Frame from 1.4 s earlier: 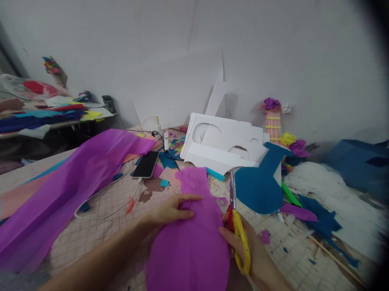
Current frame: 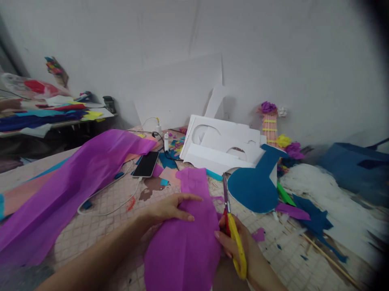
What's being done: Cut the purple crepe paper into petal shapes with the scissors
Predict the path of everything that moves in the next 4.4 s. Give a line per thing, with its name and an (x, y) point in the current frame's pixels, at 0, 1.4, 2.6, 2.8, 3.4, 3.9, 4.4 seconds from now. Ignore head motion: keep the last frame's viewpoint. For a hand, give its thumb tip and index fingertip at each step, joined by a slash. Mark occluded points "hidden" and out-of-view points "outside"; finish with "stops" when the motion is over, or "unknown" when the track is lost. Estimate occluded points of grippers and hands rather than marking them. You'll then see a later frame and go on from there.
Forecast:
scissors with red and yellow handles: (230, 220) (238, 223) (246, 252) (255, 236) (240, 223) (243, 227) (246, 230)
small purple crepe paper piece: (185, 233) (187, 232) (189, 233) (191, 232) (196, 234) (198, 237) (200, 233)
left hand: (195, 223)/(203, 201) (194, 218)/(203, 191) (193, 208)/(200, 183) (195, 209)/(201, 185) (190, 202)/(183, 179) (197, 217)/(199, 213) (205, 218)/(205, 209)
right hand: (213, 231)/(221, 228) (222, 230)/(227, 231) (249, 250)/(237, 265) (238, 242)/(233, 239) (220, 231)/(227, 230) (221, 232)/(225, 227) (226, 235)/(231, 231)

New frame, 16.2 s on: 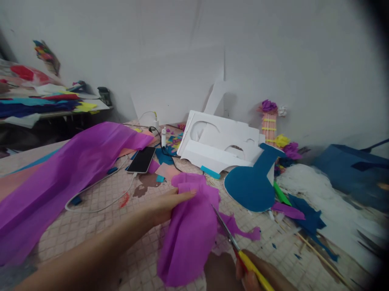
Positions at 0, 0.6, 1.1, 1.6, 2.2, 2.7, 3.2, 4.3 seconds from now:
scissors with red and yellow handles: hidden hidden (256, 208) (240, 225) (237, 232) (244, 223) (253, 227) (257, 260)
small purple crepe paper piece: (190, 226) (181, 205) (190, 224) (196, 238) (195, 243) (192, 236) (190, 239) (189, 236)
left hand: (197, 194)/(201, 194) (183, 174)/(185, 174) (195, 189)/(197, 192) (204, 199)/(206, 199) (200, 199)/(203, 206) (200, 198)/(203, 197) (198, 194)/(201, 200) (194, 212)/(200, 204)

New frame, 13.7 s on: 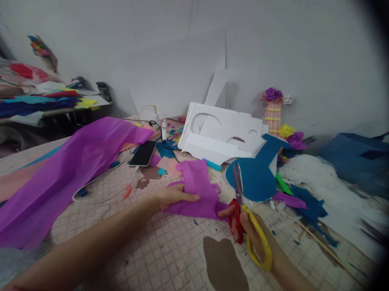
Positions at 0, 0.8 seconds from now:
scissors with red and yellow handles: (243, 213) (256, 208)
left hand: (201, 197)/(203, 195) (188, 184)/(184, 173)
right hand: (240, 209)/(227, 217) (246, 204)/(236, 209)

